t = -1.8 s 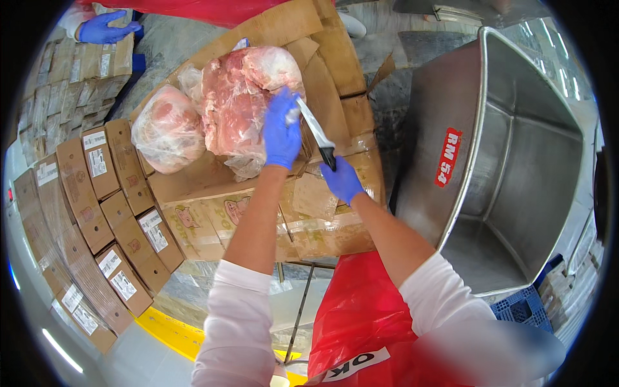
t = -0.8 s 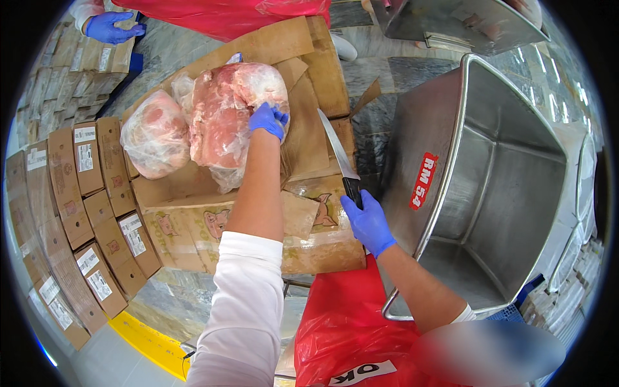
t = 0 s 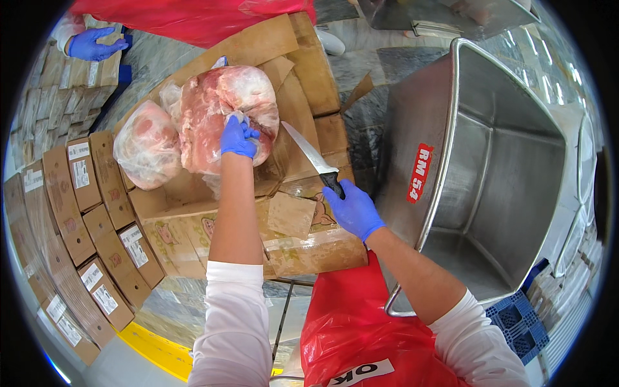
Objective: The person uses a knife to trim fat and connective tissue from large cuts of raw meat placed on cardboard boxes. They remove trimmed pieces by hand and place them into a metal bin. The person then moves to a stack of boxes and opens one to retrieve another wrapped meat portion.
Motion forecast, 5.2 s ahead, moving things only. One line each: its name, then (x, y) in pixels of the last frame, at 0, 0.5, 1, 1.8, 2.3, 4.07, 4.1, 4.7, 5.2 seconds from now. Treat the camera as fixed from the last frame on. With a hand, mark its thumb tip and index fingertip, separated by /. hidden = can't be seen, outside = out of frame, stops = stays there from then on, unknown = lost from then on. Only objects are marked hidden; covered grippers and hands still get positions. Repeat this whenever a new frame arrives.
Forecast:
black-handled knife: (317, 162) (299, 137) (284, 140) (270, 141) (291, 122) (271, 108) (268, 110) (287, 153) (287, 145)
crumpled clear plastic wrap: (240, 135) (237, 137) (235, 136) (236, 135) (234, 131) (215, 142) (214, 144) (219, 143) (220, 144)
left hand: (236, 111)/(239, 114) (230, 114)/(232, 116) (228, 117)/(233, 120) (232, 113)/(235, 119) (223, 105)/(227, 110) (196, 110)/(187, 95) (199, 112)/(190, 97) stops
right hand: (325, 191)/(336, 193) (313, 163)/(325, 158) (292, 162)/(306, 161) (284, 151)/(281, 171) (304, 123)/(318, 143) (286, 112)/(311, 103) (287, 112)/(309, 106) (287, 179)/(295, 180) (304, 166)/(314, 174)

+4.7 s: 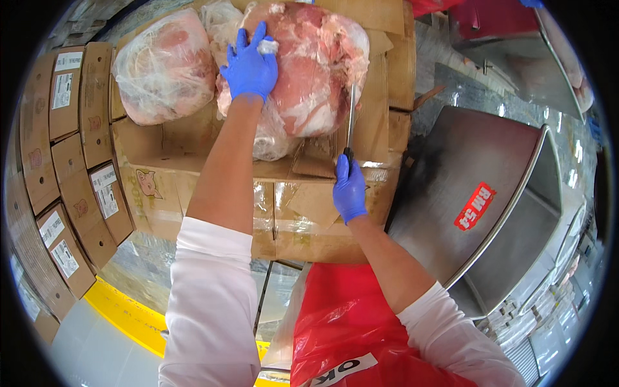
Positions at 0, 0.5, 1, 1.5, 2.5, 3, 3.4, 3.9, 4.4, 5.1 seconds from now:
black-handled knife: (349, 135) (380, 134) (371, 106) (353, 131) (345, 161) stops
crumpled clear plastic wrap: (273, 95) (272, 97) (281, 100) (275, 101) (269, 108) (267, 105) (266, 107) (267, 107) (270, 106) (272, 106)
left hand: (270, 48)/(262, 25) (268, 46)/(258, 27) (274, 52)/(261, 31) (269, 48)/(255, 28) (262, 44)/(247, 27) stops
right hand: (341, 163)/(343, 166) (392, 164)/(390, 173) (378, 122)/(383, 143) (343, 150)/(351, 156) (354, 55)/(369, 49) (363, 46)/(379, 46) (340, 66)/(350, 69) (353, 61)/(356, 66) (363, 69)/(366, 73) (348, 72)/(352, 69)

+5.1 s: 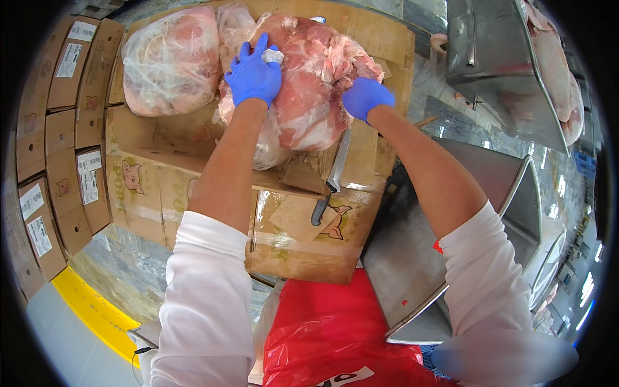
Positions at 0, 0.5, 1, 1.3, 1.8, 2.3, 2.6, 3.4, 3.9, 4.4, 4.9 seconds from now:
black-handled knife: (334, 180) (334, 180) (334, 180) (334, 180) (334, 180) (334, 180) (334, 180) (379, 172) (405, 136) (364, 144) (349, 163)
crumpled clear plastic wrap: (273, 114) (270, 114) (271, 115) (272, 113) (294, 113) (303, 122) (302, 120) (289, 105) (295, 103) stops
left hand: (275, 51)/(264, 35) (274, 53)/(262, 35) (278, 51)/(267, 35) (278, 52)/(267, 35) (309, 72)/(324, 55) (328, 90)/(352, 89) (330, 87)/(346, 89) (330, 70)/(299, 23) (330, 68)/(303, 24) (332, 68)/(308, 22) unknown
right hand: (352, 93)/(355, 92) (360, 83)/(362, 88) (369, 106)/(370, 112) (359, 114)/(367, 115) (362, 100)/(360, 103) (350, 94)/(349, 95) (337, 171)/(341, 173) (382, 211)/(390, 196) (429, 160)/(430, 159) (363, 169)/(374, 168) (341, 190)/(351, 192)

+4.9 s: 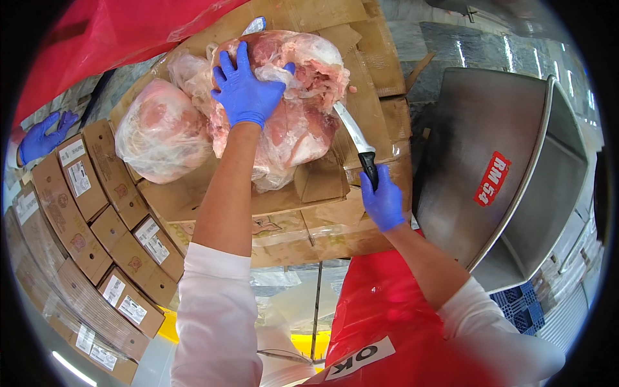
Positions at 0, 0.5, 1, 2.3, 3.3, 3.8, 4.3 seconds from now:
black-handled knife: (361, 143) (351, 141) (343, 135) (361, 159) stops
right hand: (362, 175)/(373, 172) (353, 167)/(361, 165) (341, 153)/(343, 149) (349, 89)/(351, 96) (336, 99)/(341, 102) (351, 96)/(356, 104) (351, 98)/(355, 104)

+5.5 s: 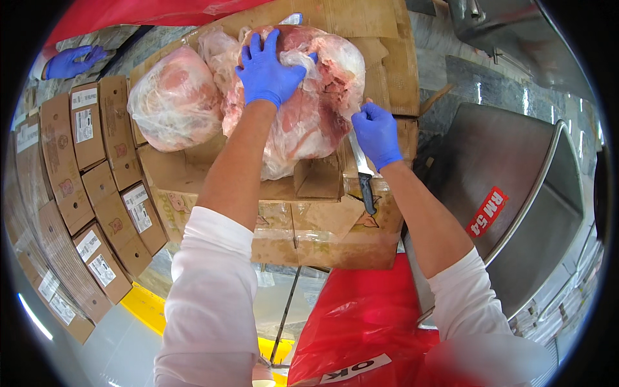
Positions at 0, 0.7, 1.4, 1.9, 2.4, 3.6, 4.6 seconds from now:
black-handled knife: (363, 169) (363, 169) (359, 163) (387, 173) (396, 148) (370, 65) (365, 153)
crumpled clear plastic wrap: (292, 110) (284, 119) (317, 124) (321, 130) (311, 139) (303, 141) (310, 129)
left hand: (300, 64)/(274, 31) (298, 65)/(278, 34) (321, 95)/(326, 88) (327, 105)/(328, 96) (341, 116)/(332, 103) (345, 119)/(341, 110) (300, 109)/(317, 98)
right hand: (358, 111)/(361, 119) (335, 117)/(340, 116) (358, 181)/(372, 173) (379, 208)/(391, 194) (406, 183)/(413, 159) (393, 50)/(396, 48) (377, 177)/(378, 159)

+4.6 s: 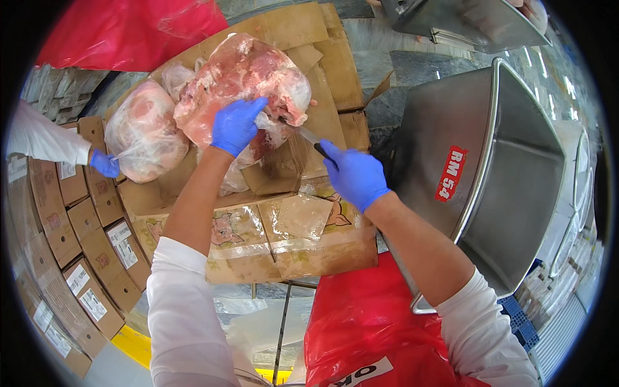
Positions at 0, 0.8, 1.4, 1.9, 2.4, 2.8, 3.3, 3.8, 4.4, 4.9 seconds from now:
black-handled knife: (314, 142) (311, 159) (316, 143) (303, 159) (300, 174) (297, 174) (298, 169) (306, 181) (328, 181) (319, 189)
large raw pork cut: (244, 92) (245, 92) (244, 93) (240, 93) (237, 97) (234, 102) (242, 106) (236, 107) (242, 92) (241, 93)
crumpled clear plastic wrap: (263, 134) (258, 132) (255, 128) (247, 132) (244, 136) (239, 137) (239, 163) (245, 155) (256, 148) (255, 150)
left hand: (252, 117)/(264, 104) (246, 116)/(260, 102) (247, 114)/(259, 103) (241, 114)/(255, 102) (246, 109)/(253, 100) (238, 117)/(245, 108) (240, 158)/(241, 148) (261, 137)/(262, 126) (273, 127)/(264, 126) (273, 126)/(265, 128)
right hand: (330, 162)/(328, 146) (315, 181)/(321, 164) (329, 153)/(328, 144) (310, 180)/(320, 169) (303, 197)/(307, 195) (301, 186)/(309, 195) (302, 179)/(306, 187) (313, 192)/(317, 204) (327, 209)/(337, 205) (328, 216)/(335, 209)

